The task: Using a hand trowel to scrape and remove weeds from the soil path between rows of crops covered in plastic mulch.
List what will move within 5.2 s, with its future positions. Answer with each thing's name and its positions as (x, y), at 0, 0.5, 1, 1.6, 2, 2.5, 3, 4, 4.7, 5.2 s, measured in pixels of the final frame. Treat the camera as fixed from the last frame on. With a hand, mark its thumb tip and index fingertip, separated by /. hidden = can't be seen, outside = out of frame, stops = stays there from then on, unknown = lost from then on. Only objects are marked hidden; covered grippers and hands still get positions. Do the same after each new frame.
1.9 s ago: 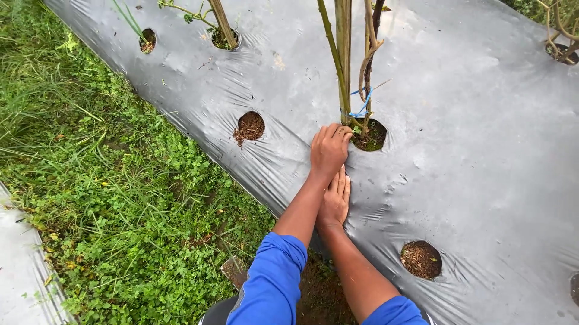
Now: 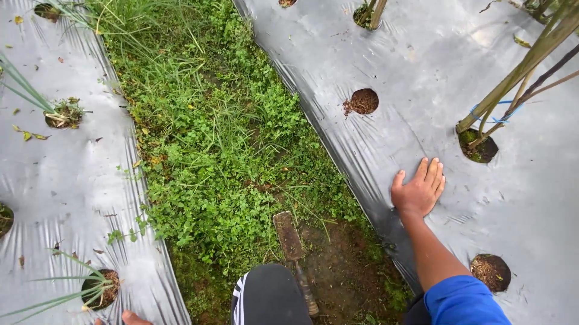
flat-bladed hand trowel with wooden handle: (296, 259) (296, 259) (294, 258) (308, 238) (344, 204) (347, 208) (343, 199) (339, 189) (339, 221) (344, 227)
right hand: (402, 174)/(425, 160) (386, 181)/(411, 166) (293, 281)/(304, 277) (308, 259)/(313, 262) (341, 219)/(344, 225) (344, 223)/(349, 229) (339, 216)/(343, 223) (336, 207)/(340, 213) (336, 235)/(341, 242) (341, 242)/(346, 250)

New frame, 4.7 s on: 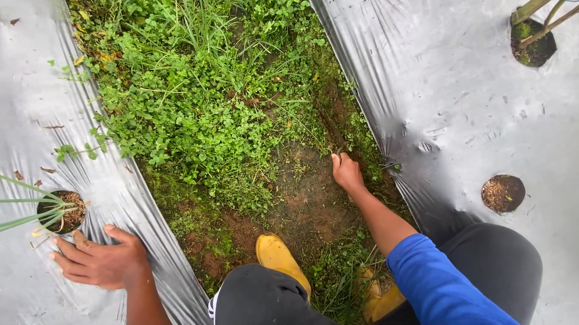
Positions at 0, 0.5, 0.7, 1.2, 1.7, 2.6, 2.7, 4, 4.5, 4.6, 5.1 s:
flat-bladed hand trowel with wooden handle: (338, 140) (343, 146) (350, 137) (353, 148) (350, 147) (351, 138) (351, 142) (366, 145) (355, 168) (359, 151) (358, 149)
right hand: (335, 155)/(339, 163) (339, 162)/(343, 171) (346, 154)/(351, 159) (348, 163)/(352, 171) (347, 162)/(349, 173) (350, 146)/(346, 163) (351, 152)/(347, 170) (361, 159)/(368, 169) (351, 179)/(358, 182) (355, 167)/(357, 176) (353, 164)/(354, 176)

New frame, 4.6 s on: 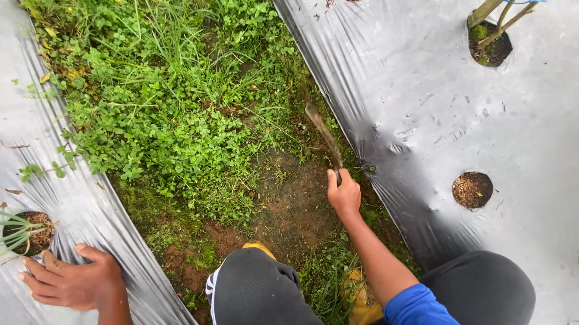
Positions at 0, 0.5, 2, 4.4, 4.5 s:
flat-bladed hand trowel with wooden handle: (335, 156) (333, 154) (316, 156) (283, 165) (282, 167)
right hand: (331, 173)/(334, 180) (329, 169)/(331, 181) (315, 167)/(314, 181) (272, 190)/(272, 181) (271, 191)/(270, 181)

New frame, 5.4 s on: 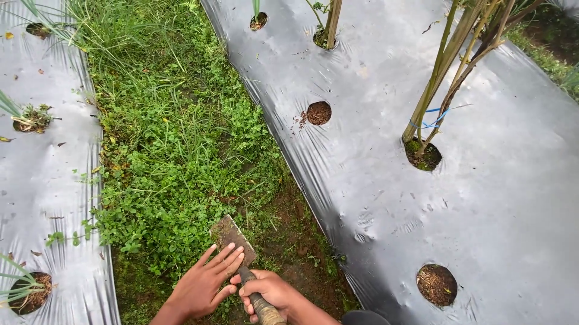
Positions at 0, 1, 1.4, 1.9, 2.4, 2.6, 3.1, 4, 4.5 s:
flat-bladed hand trowel with wooden handle: (243, 265) (248, 272) (251, 272) (250, 274) (245, 277) (245, 275) (238, 277) (232, 282) (227, 279)
left hand: (239, 287)/(244, 254) (231, 283)/(237, 249) (222, 273)/(231, 243) (212, 270)/(223, 240) (214, 242)/(181, 220) (211, 238)/(183, 219) (187, 226)/(188, 238) (204, 233)/(191, 214) (196, 223)/(184, 213)
right hand: (241, 293)/(233, 283) (254, 304)/(240, 289) (259, 306)/(244, 293) (259, 307)/(243, 293) (254, 309)/(236, 295) (255, 309)/(236, 294) (251, 312)/(230, 296) (243, 318)/(222, 300) (239, 317)/(214, 298)

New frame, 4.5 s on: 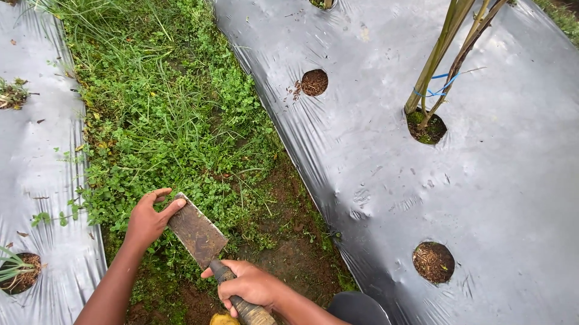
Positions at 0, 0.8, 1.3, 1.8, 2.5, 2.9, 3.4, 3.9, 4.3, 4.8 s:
flat-bladed hand trowel with wooden handle: (214, 259) (226, 234) (253, 215) (248, 216) (242, 213) (235, 214) (263, 197) (271, 209) (278, 199) (271, 218)
left hand: (183, 202)/(171, 192) (169, 221)/(166, 224) (194, 237)/(193, 238) (194, 238)/(192, 239) (113, 285)/(111, 288) (73, 310)/(55, 303) (70, 301)/(47, 296) (58, 301)/(28, 297) (56, 301)/(25, 298) (52, 300)/(27, 298)
right hand: (226, 296)/(202, 278) (223, 271)/(212, 249) (243, 231)/(238, 220) (236, 234)/(233, 221) (233, 235)/(232, 221) (232, 238)/(230, 226) (254, 207)/(257, 208) (268, 220)/(273, 216) (274, 206)/(279, 208) (271, 223)/(274, 236)

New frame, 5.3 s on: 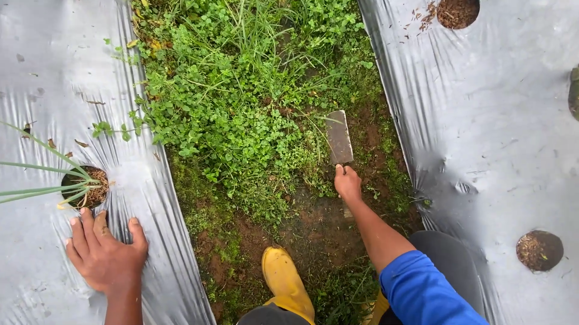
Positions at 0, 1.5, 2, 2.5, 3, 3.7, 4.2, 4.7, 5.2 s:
flat-bladed hand trowel with wooden handle: (342, 162) (342, 175) (347, 184) (338, 177) (350, 172) (354, 171) (365, 176) (356, 192) (333, 205)
right hand: (341, 166)/(343, 180) (335, 184)/(334, 191) (340, 191)/(339, 197) (334, 189)/(334, 197) (342, 183)/(341, 188) (346, 181)/(346, 185) (358, 191)/(360, 192) (346, 209)/(349, 211) (329, 217)/(330, 223)

